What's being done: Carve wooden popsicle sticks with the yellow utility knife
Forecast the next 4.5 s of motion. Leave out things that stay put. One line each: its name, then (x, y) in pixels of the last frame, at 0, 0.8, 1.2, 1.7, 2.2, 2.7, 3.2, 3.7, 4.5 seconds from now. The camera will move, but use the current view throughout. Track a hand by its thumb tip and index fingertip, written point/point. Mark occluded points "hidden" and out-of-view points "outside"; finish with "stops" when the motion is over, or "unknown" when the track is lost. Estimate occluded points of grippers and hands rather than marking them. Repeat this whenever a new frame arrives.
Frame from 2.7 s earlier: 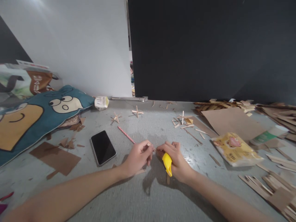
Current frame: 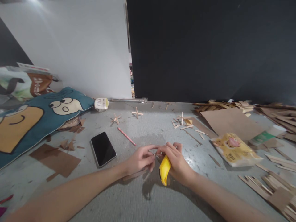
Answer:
yellow utility knife: (165, 168) (164, 164) (164, 165) (164, 167) (164, 169) (161, 175) (162, 171) (161, 169) (175, 161)
short wooden popsicle stick: (157, 150) (158, 146) (158, 147) (157, 147) (160, 146) (157, 150) (159, 147) (159, 147) (151, 142)
left hand: (159, 157)/(162, 149) (162, 156)/(160, 142) (161, 157)/(161, 142) (158, 159)/(159, 141) (157, 160)/(163, 143) (157, 147)/(160, 154) (160, 154)/(162, 145) (157, 155)/(162, 151) (157, 148)/(154, 147)
right hand: (162, 153)/(158, 156) (160, 151)/(158, 153) (162, 155)/(160, 156) (159, 160)/(160, 159) (162, 156)/(160, 161) (159, 159)/(159, 164) (161, 156)/(160, 160) (162, 155)/(159, 158) (165, 154)/(160, 148)

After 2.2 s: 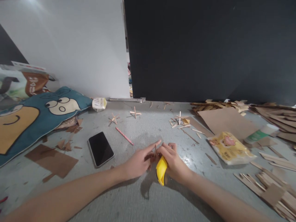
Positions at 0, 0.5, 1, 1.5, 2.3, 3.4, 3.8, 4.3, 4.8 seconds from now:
yellow utility knife: (161, 168) (159, 175) (159, 170) (159, 169) (172, 160) (172, 162) (175, 159) (178, 151) (177, 149)
short wooden popsicle stick: (158, 146) (155, 150) (157, 146) (157, 147) (149, 141) (152, 142) stops
left hand: (155, 160)/(161, 143) (155, 147)/(158, 153) (158, 153)/(160, 145) (155, 154)/(160, 151) (154, 147)/(152, 147) (155, 148)/(156, 148) (155, 150)/(157, 149) (154, 148)/(157, 151) (155, 145)/(157, 149)
right hand: (160, 156)/(158, 160) (157, 159)/(157, 164) (158, 155)/(157, 159) (160, 154)/(157, 158) (163, 154)/(158, 147) (162, 153)/(159, 151) (162, 150)/(161, 151) (167, 142)/(166, 149) (167, 141)/(166, 146)

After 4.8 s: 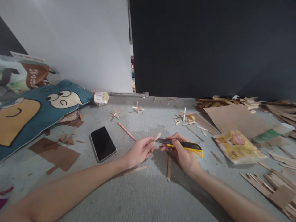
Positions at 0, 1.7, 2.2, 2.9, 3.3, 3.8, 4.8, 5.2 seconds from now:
yellow utility knife: (181, 146) (189, 148) (167, 159) (162, 156) (159, 155) (160, 167) (176, 160) (174, 161)
short wooden popsicle stick: (157, 138) (155, 134) (161, 140) (160, 139) (158, 142) (151, 134) (152, 137) (154, 137)
left hand: (157, 141)/(159, 145) (157, 139)/(157, 140) (161, 149)/(162, 146) (159, 146)/(160, 146) (160, 145)/(160, 146) (154, 137)/(152, 137) (157, 142)/(156, 140) (156, 142)/(156, 141)
right hand: (170, 137)/(169, 143) (178, 138)/(169, 141) (162, 146)/(157, 144) (163, 147)/(157, 147) (163, 150)/(156, 148) (155, 152)/(151, 153) (161, 149)/(160, 147) (161, 150)/(160, 148)

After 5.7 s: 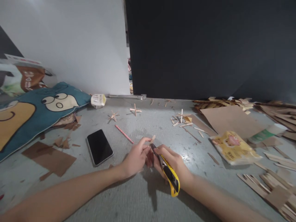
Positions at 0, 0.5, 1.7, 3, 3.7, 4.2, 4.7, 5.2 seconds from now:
yellow utility knife: (168, 171) (170, 166) (166, 168) (166, 166) (166, 168) (166, 169) (177, 160) (163, 163)
left hand: (154, 146)/(154, 144) (154, 145)/(153, 141) (155, 151)/(153, 146) (156, 145)/(152, 142) (157, 145)/(153, 143) (154, 152)/(156, 145) (156, 145)/(154, 143) (157, 150)/(156, 148)
right hand: (156, 157)/(155, 160) (157, 152)/(158, 155) (152, 154)/(154, 156) (152, 153)/(154, 154) (151, 155)/(154, 157) (151, 158)/(155, 159) (160, 150)/(159, 152) (159, 148)/(154, 147)

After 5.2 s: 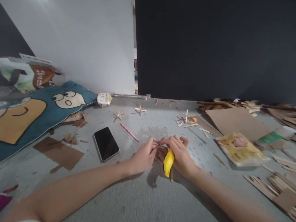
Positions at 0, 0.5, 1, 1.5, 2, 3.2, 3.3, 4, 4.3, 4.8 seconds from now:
yellow utility knife: (168, 161) (166, 160) (163, 159) (168, 162) (185, 159) (177, 163) (177, 163) (177, 165) (179, 165) (181, 159)
short wooden popsicle stick: (161, 140) (161, 139) (160, 138) (152, 133) (156, 136) (156, 138) (157, 138) (155, 136) (159, 136) (157, 140)
left hand: (163, 147)/(162, 146) (159, 148)/(160, 147) (161, 146)/(161, 145) (158, 138)/(154, 138) (161, 141)/(157, 141) (161, 145)/(159, 141) (162, 146)/(160, 141) (161, 140)/(155, 141) (160, 140)/(157, 145) (159, 139)/(158, 142)
right hand: (164, 146)/(160, 145) (165, 147)/(160, 146) (162, 147)/(159, 149) (160, 147)/(158, 149) (169, 147)/(166, 143) (161, 151)/(160, 146) (161, 151)/(160, 147) (163, 150)/(162, 146) (163, 151)/(162, 144) (165, 148)/(160, 141)

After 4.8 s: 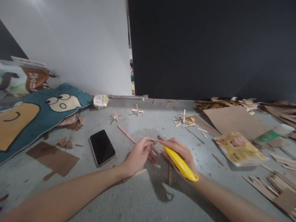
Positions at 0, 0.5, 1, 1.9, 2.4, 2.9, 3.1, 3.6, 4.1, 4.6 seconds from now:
yellow utility knife: (179, 162) (177, 151) (177, 158) (178, 161) (176, 161) (175, 161) (174, 162) (175, 163) (180, 155) (180, 145)
short wooden popsicle stick: (154, 142) (158, 146) (150, 149) (152, 140) (151, 139) (151, 139) (151, 140) (152, 140) (152, 139) (150, 138)
left hand: (156, 142)/(156, 144) (160, 143)/(156, 148) (151, 136)/(149, 143) (159, 147)/(158, 142) (159, 147)/(157, 144) (158, 147)/(156, 144) (158, 149)/(157, 145) (160, 148)/(157, 144) (159, 145)/(158, 144) (158, 144)/(156, 142)
right hand: (162, 151)/(157, 143) (165, 142)/(161, 137) (163, 147)/(161, 144) (164, 151)/(163, 146) (162, 151)/(160, 148) (162, 152)/(160, 149) (163, 153)/(159, 150) (162, 152)/(159, 151) (166, 145)/(163, 147) (169, 138)/(166, 142)

